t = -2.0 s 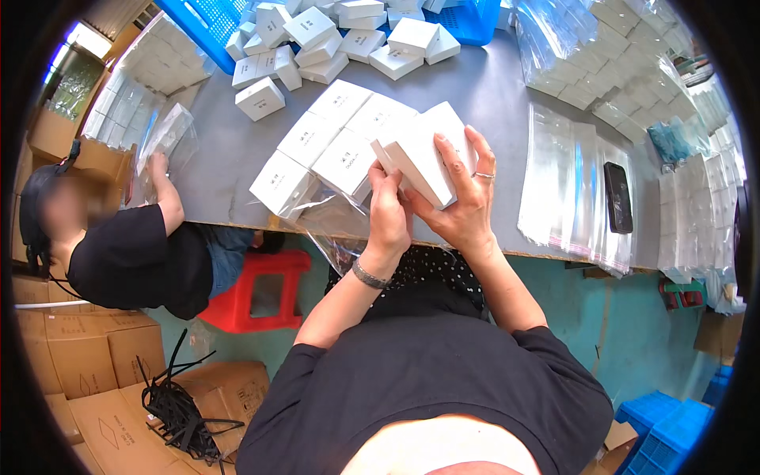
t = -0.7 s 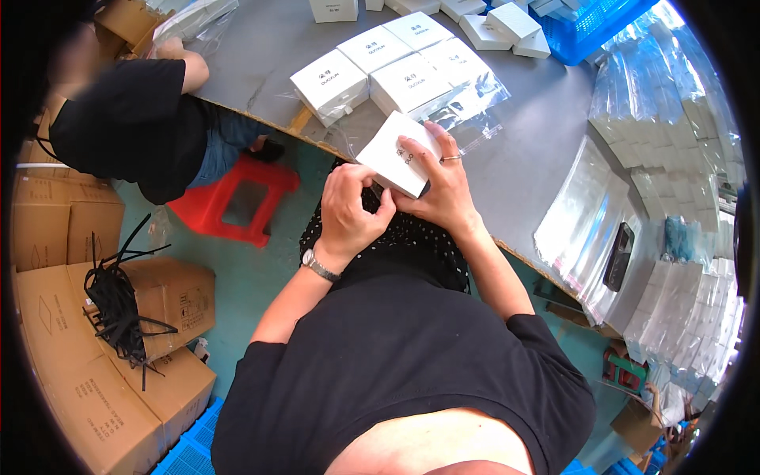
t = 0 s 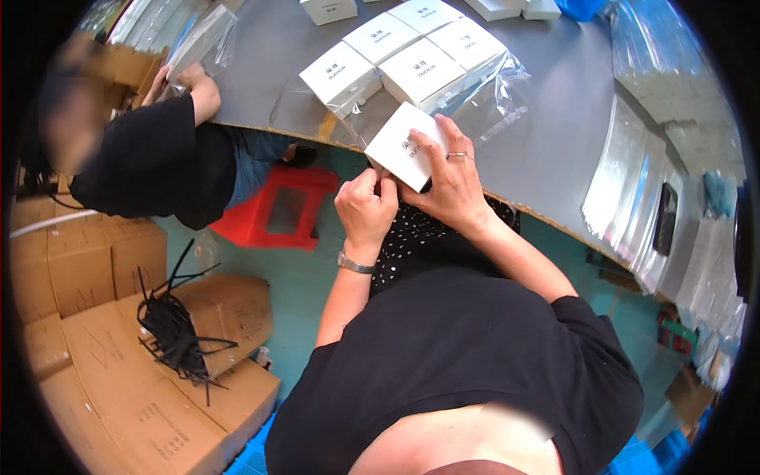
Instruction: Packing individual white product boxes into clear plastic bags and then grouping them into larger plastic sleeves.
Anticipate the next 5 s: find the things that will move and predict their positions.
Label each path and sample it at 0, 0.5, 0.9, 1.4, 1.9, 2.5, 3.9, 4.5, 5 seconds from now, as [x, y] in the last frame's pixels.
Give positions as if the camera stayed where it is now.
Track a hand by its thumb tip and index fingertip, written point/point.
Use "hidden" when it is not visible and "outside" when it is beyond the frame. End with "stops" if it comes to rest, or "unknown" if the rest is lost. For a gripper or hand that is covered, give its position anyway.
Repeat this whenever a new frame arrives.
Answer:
pair of white boxes: [407, 145] [402, 142] [375, 138] [353, 115] [335, 111] hidden hidden hidden hidden
clear bag filled with white boxes: [398, 62] [403, 66] [386, 66] [380, 67] [351, 69] [355, 65] stops
left hand: [387, 173]/[382, 187] [385, 178]/[380, 188] [370, 181]/[368, 185] [362, 175]/[360, 180] [363, 178]/[359, 186] [371, 79]/[349, 45] [293, 151]/[290, 150] [297, 160]/[295, 158] [290, 163]/[290, 159]
right hand: [405, 180]/[416, 130] [422, 187]/[427, 183] [390, 183]/[394, 178] [368, 163]/[372, 160] [352, 152]/[350, 150] [420, 139]/[421, 133] [481, 103]/[478, 100] [494, 188]/[495, 183] [515, 161]/[493, 149]

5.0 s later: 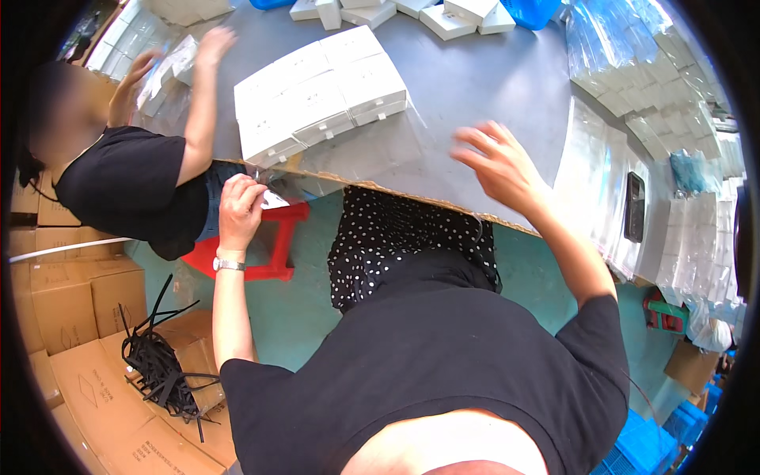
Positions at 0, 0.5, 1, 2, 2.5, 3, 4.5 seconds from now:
clear bag filled with white boxes: [321, 97] [315, 95] [349, 105] [378, 188] [390, 177] [705, 207] [715, 120]
left hand: [260, 195]/[261, 191] [212, 165]/[209, 168] [195, 118]/[207, 128] [235, 238]/[250, 230] [282, 238]/[281, 192] [482, 162]/[478, 138] [486, 208]/[488, 189]
right hand: [475, 173]/[452, 164] [433, 74]/[433, 70] [459, 27]/[460, 29] [490, 168]/[483, 187] [482, 199]/[482, 160] [680, 277]/[690, 285] unknown

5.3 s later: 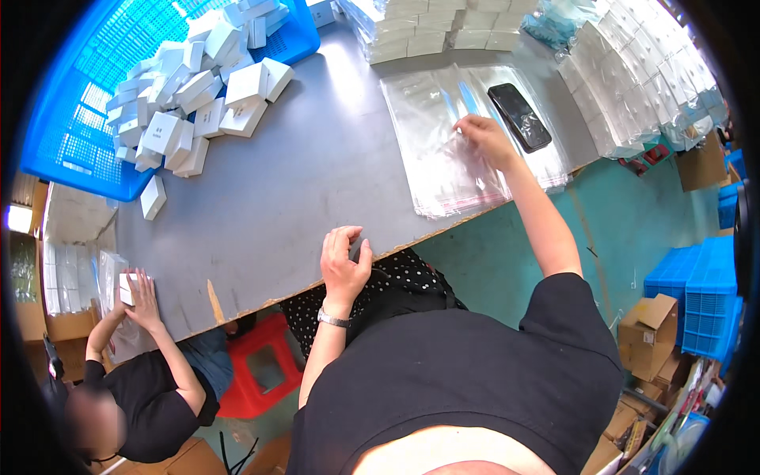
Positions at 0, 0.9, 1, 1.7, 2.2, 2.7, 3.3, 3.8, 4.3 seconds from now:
clear plastic bag: [445, 142] [279, 250] [259, 259] [274, 248] [274, 248] [274, 248] [258, 246] [247, 257] [247, 249]
white product box: [246, 83] [246, 83] [247, 84] [262, 232] [268, 226] [257, 236] [288, 138] [287, 117] [287, 117]
white product box: [242, 116] [242, 116] [242, 116] [239, 121] [323, 113] [258, 195] [283, 125] [288, 101] [288, 101]
left hand: [364, 242]/[360, 231] [238, 312]/[226, 307] [229, 318]/[216, 314] [260, 251]/[230, 243] [298, 255]/[241, 227] [298, 244]/[228, 245] [275, 252]/[233, 258] [266, 268]/[256, 271] [226, 257]/[223, 265]
right hand: [464, 121]/[458, 123] [240, 220]/[234, 217] [240, 140]/[219, 118] [258, 128]/[238, 108] [330, 131]/[323, 109] [297, 209]/[279, 178] [304, 138]/[292, 111] [303, 267]/[282, 268] [276, 285]/[266, 281]

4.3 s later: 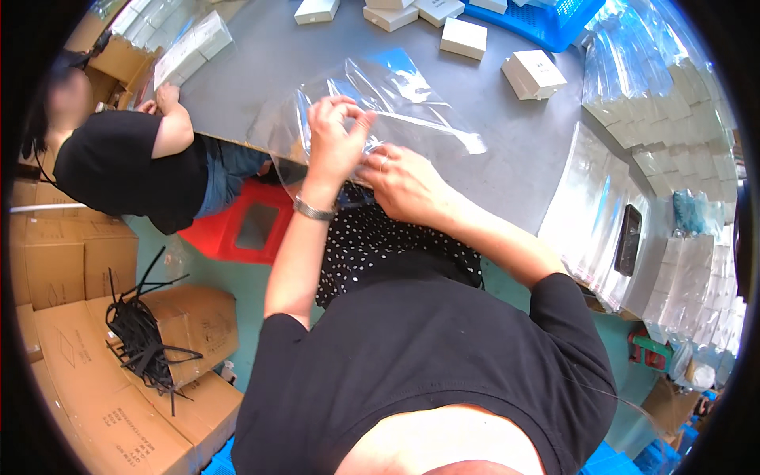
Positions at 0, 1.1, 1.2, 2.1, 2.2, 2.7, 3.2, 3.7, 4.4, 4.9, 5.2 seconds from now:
clear plastic bag: [374, 125] [365, 113] [359, 114] [349, 120] [339, 118] [342, 113] [350, 129] [356, 127] [349, 133] [356, 137] [356, 130]
white product box: [527, 80] [524, 82] [521, 81] [373, 121] [353, 106] [350, 100] [360, 70] [350, 72] stops
white product box: [538, 71] [534, 73] [530, 72] [367, 108] [349, 94] [349, 87] [361, 58] [351, 60] stops
white product box: [463, 38] [463, 38] [463, 38] [463, 38] [463, 38] [463, 38] [463, 38] [463, 38] [457, 56] [484, 95] [484, 95]
white product box: [438, 8] [438, 8] [438, 8] [438, 8] [438, 8] [438, 8] [438, 8] [438, 8] [438, 8] [436, 6] [488, 40]
left hand: [369, 113]/[356, 117] [341, 175]/[363, 136] [344, 168]/[366, 130] [365, 155]/[389, 126] [367, 164]/[391, 139] [319, 185]/[301, 165] [342, 222]/[344, 175] [358, 229]/[359, 183] [324, 226]/[317, 184] [328, 224]/[325, 180] [328, 227]/[326, 179]
right hand: [383, 177]/[375, 165] [521, 90]/[538, 66] [522, 93]/[536, 65] [382, 148]/[374, 97] [365, 127]/[365, 78] [352, 120]/[365, 72] [358, 91]/[375, 51] [348, 92]/[358, 54] [460, 70]/[454, 43] [432, 28]/[454, 6] [480, 66]/[511, 49]

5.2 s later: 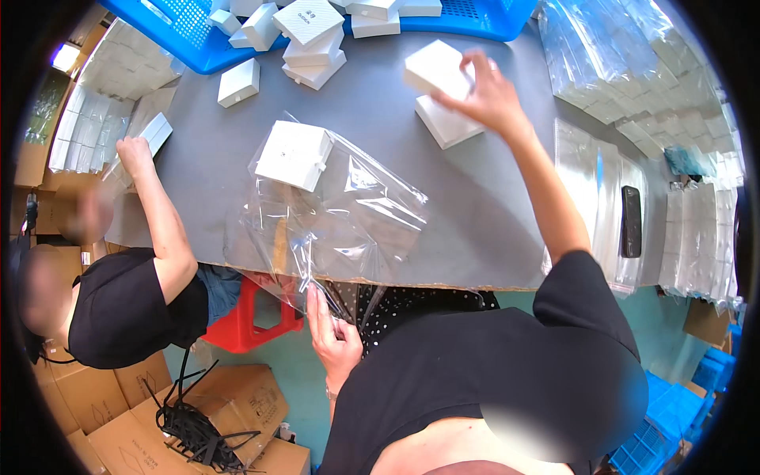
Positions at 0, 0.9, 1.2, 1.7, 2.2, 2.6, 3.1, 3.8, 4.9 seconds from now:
clear plastic bag: [327, 208] [326, 212] [328, 217] [332, 222] [332, 222] [332, 222] [332, 222] [319, 207] [313, 223]
white product box: [449, 122] [449, 122] [449, 122] [384, 272] [459, 259] [463, 233] [478, 259] [429, 257] [387, 230]
white product box: [437, 71] [435, 285] [427, 344] [425, 346] [583, 277] [561, 247] [511, 264] [435, 264] [381, 229]
left hand: [336, 325]/[317, 285] [354, 316]/[333, 284] [346, 315]/[333, 283] [390, 288]/[376, 272] [458, 306]/[449, 289] [478, 282]/[453, 238] [469, 285]/[454, 244] [332, 287]/[326, 286] [307, 306]/[313, 305]
right hand: [435, 97]/[463, 61] [467, 286]/[450, 239] [465, 347]/[438, 309] [461, 353]/[436, 313] [577, 311]/[571, 221] [564, 277]/[551, 210] [534, 294]/[503, 212] [457, 297]/[447, 225] [399, 256]/[392, 212]

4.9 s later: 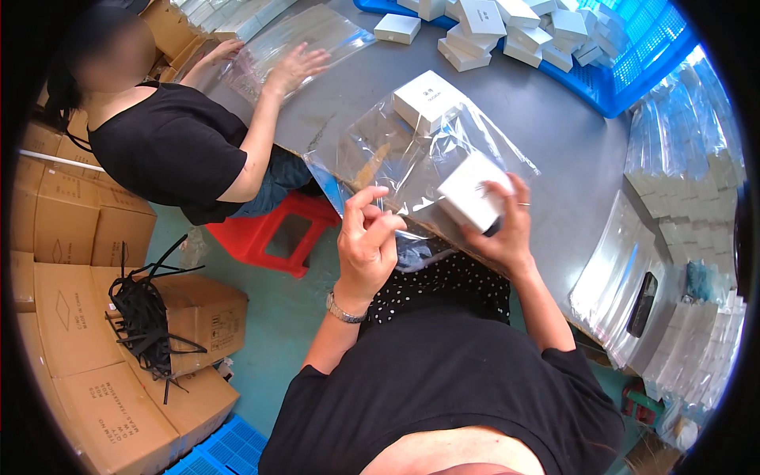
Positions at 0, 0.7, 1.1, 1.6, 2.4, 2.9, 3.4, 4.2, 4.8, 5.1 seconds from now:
clear plastic bag: [416, 160] [401, 161] [403, 162] [411, 147] [419, 158] [418, 158] [424, 166] [432, 164] stops
white product box: [468, 202] [394, 146] [402, 134] stops
white product box: [479, 189] [393, 132] [397, 119] stops
white product box: [481, 17] [481, 17] [481, 17] [481, 17] [473, 13] [472, 13] [485, 58] [537, 144] [594, 168] [578, 219]
white product box: [470, 42] [470, 42] [470, 42] [470, 42] [470, 42] [470, 42] [471, 54] [471, 73] [497, 154] [538, 220]
left hand: [385, 218]/[398, 215] [431, 221]/[446, 191] [436, 230]/[448, 198] [420, 224]/[428, 195] [392, 219]/[362, 189] [386, 200]/[360, 170] [372, 208]/[345, 180] [490, 88]/[465, 51] [531, 113]/[551, 157] [519, 227]/[514, 191]
right hand: [471, 225]/[488, 184] [395, 174]/[403, 127] [418, 204]/[425, 173] [411, 206]/[409, 182] [468, 37]/[476, 2] [468, 32]/[489, 13] [493, 88]/[501, 58] [519, 169]/[529, 144] [553, 208]/[575, 169] [554, 253]/[579, 221]

